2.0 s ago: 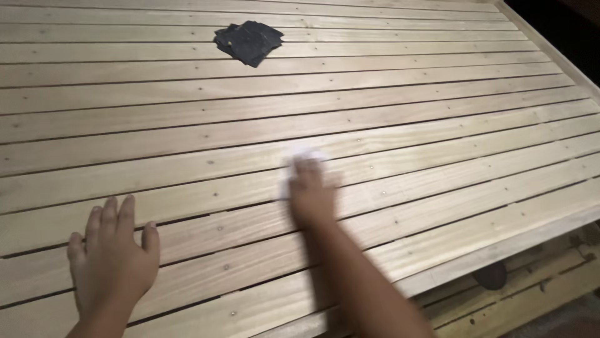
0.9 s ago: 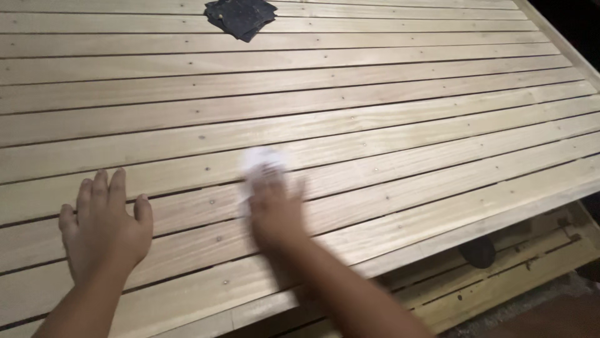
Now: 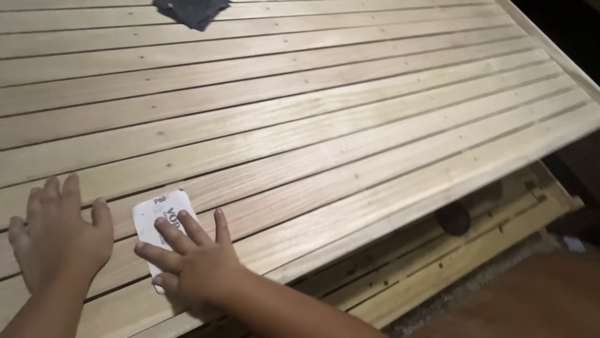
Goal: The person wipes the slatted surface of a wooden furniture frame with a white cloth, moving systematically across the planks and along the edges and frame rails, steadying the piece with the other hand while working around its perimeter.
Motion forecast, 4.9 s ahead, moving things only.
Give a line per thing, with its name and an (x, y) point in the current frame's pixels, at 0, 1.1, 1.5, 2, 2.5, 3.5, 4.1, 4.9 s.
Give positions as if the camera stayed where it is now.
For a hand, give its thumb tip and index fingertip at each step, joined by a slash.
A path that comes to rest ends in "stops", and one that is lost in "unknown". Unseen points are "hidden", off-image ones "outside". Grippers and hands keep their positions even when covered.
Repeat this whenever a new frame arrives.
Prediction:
white printed wiping sheet: (169, 237) (324, 138) (247, 111) (271, 93) (154, 119) (282, 100) (257, 157) (260, 198)
left hand: (99, 205)/(66, 178) (156, 192)/(118, 174) (159, 203)/(122, 184) (164, 206)/(131, 185) (177, 206)/(142, 185) (176, 201)/(142, 181) (161, 193)/(127, 173) (190, 181)/(175, 162)
right hand: (156, 283)/(137, 244) (304, 149)/(319, 124) (234, 123)/(239, 96) (262, 103)/(261, 79) (140, 137)/(128, 108) (272, 107)/(271, 86) (244, 179)/(244, 151) (231, 219)/(243, 179)

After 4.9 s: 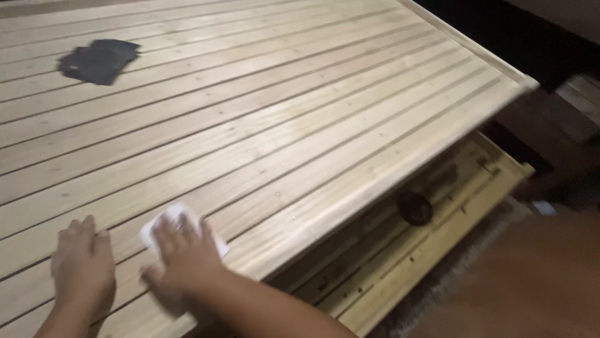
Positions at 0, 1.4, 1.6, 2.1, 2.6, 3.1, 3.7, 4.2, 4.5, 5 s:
white printed wiping sheet: (181, 237) (259, 226) (331, 168) (281, 221) (270, 239) (360, 194) (358, 194) (366, 194) (267, 194) (341, 144)
left hand: (106, 234)/(90, 217) (182, 222)/(152, 207) (188, 217)/(158, 204) (223, 210)/(204, 190) (287, 260)/(304, 238) (368, 209)/(380, 195) (359, 212)/(357, 189) (373, 195)/(363, 197) (276, 204)/(258, 180) (354, 152)/(352, 135)
right hand: (147, 267)/(160, 221) (259, 254)/(237, 234) (337, 178)/(310, 166) (285, 217)/(267, 214) (397, 154)/(400, 145) (413, 162)/(415, 146) (404, 156)/(411, 143) (400, 155)/(410, 142) (398, 155)/(409, 142) (394, 163)/(406, 146)

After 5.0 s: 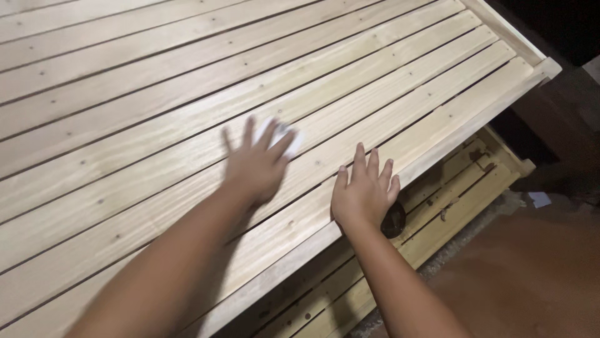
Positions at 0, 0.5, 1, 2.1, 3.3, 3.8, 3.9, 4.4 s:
white printed wiping sheet: (274, 146) (162, 188) (177, 167) (136, 114) (165, 90) (184, 165) (146, 224) (194, 260)
left hand: (288, 157)/(291, 131) (179, 207)/(179, 170) (201, 184)/(198, 152) (161, 122)/(147, 100) (193, 84)/(169, 62) (211, 176)/(216, 151) (168, 239)/(185, 207) (217, 287)/(238, 252)
right hand: (343, 170)/(362, 147) (342, 169)/(358, 149) (283, 141)/(313, 122) (285, 145)/(316, 125) (288, 146)/(318, 126) (287, 139)/(316, 119) (286, 138)/(312, 118) (336, 152)/(341, 133)

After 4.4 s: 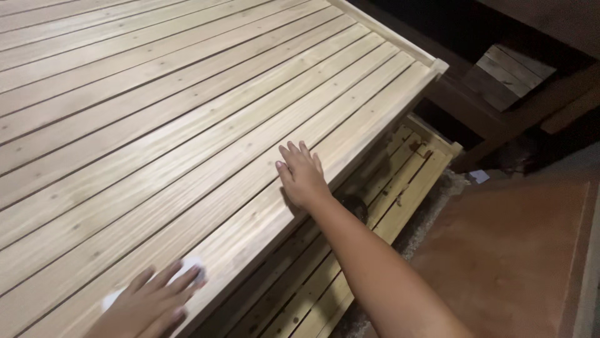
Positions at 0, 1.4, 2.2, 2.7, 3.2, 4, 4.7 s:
white printed wiping sheet: (161, 288) (140, 270) (306, 118) (224, 146) (239, 146) (216, 141) (220, 99)
left hand: (188, 310)/(205, 272) (166, 283)/(160, 256) (321, 125)/(318, 109) (240, 142)/(229, 127) (252, 148)/(248, 132) (233, 142)/(215, 124) (229, 101)/(218, 82)
right hand: (280, 164)/(283, 147) (356, 107)/(356, 104) (332, 93)/(327, 82) (300, 88)/(298, 74) (307, 82)/(302, 74) (300, 88)/(299, 74) (301, 89)/(299, 73)

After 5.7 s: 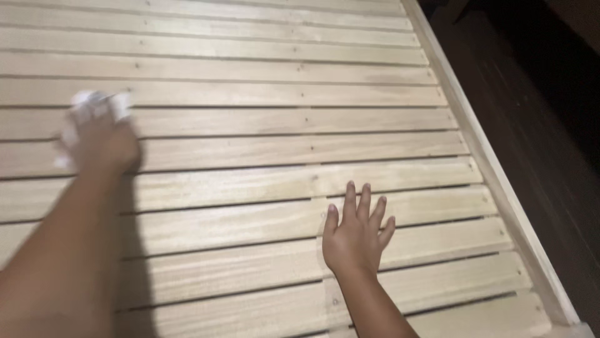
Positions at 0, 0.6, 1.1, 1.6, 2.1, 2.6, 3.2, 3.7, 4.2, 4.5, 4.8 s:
white printed wiping sheet: (96, 124) (151, 149) (291, 172) (170, 170) (57, 202) (311, 237) (150, 294) (351, 286) (437, 266) (220, 230) (392, 223)
left hand: (138, 120)/(122, 96) (166, 163)/(160, 131) (302, 190)/(304, 167) (195, 176)/(183, 144) (77, 209)/(67, 175) (332, 264)/(335, 226) (147, 289)/(158, 287) (365, 321)/(377, 302) (455, 294)/(456, 280) (232, 248)/(237, 219) (410, 259)/(412, 224)
right hand: (332, 208)/(353, 183) (332, 204)/(352, 180) (332, 201)/(351, 177) (331, 202)/(350, 178) (332, 201)/(350, 177) (357, 204)/(363, 186) (403, 294)/(413, 273) (459, 321)/(458, 295) (508, 265)/(521, 244) (484, 261)/(506, 235) (491, 263)/(509, 240)

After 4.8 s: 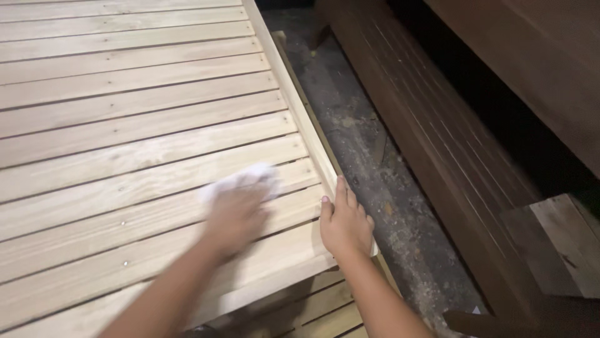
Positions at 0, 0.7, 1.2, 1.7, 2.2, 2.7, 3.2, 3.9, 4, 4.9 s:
white printed wiping sheet: (242, 187) (71, 206) (281, 225) (259, 256) (347, 221) (343, 226) (339, 219) (335, 245) (338, 234) (314, 228)
left hand: (262, 215)/(265, 184) (102, 205)/(89, 190) (283, 237)/(285, 231) (257, 290)/(276, 255) (367, 241)/(372, 209) (355, 246)/(364, 217) (352, 233)/(358, 209) (345, 266)/(354, 236) (347, 258)/(352, 228) (332, 241)/(322, 221)
right hand: (326, 200)/(344, 177) (335, 199)/(342, 180) (382, 258)/(400, 240) (410, 293)/(429, 277) (402, 250)/(413, 232) (373, 225)/(370, 211) (374, 219)/(359, 210) (381, 208)/(364, 207) (380, 208)/(359, 208) (366, 212)/(352, 213)

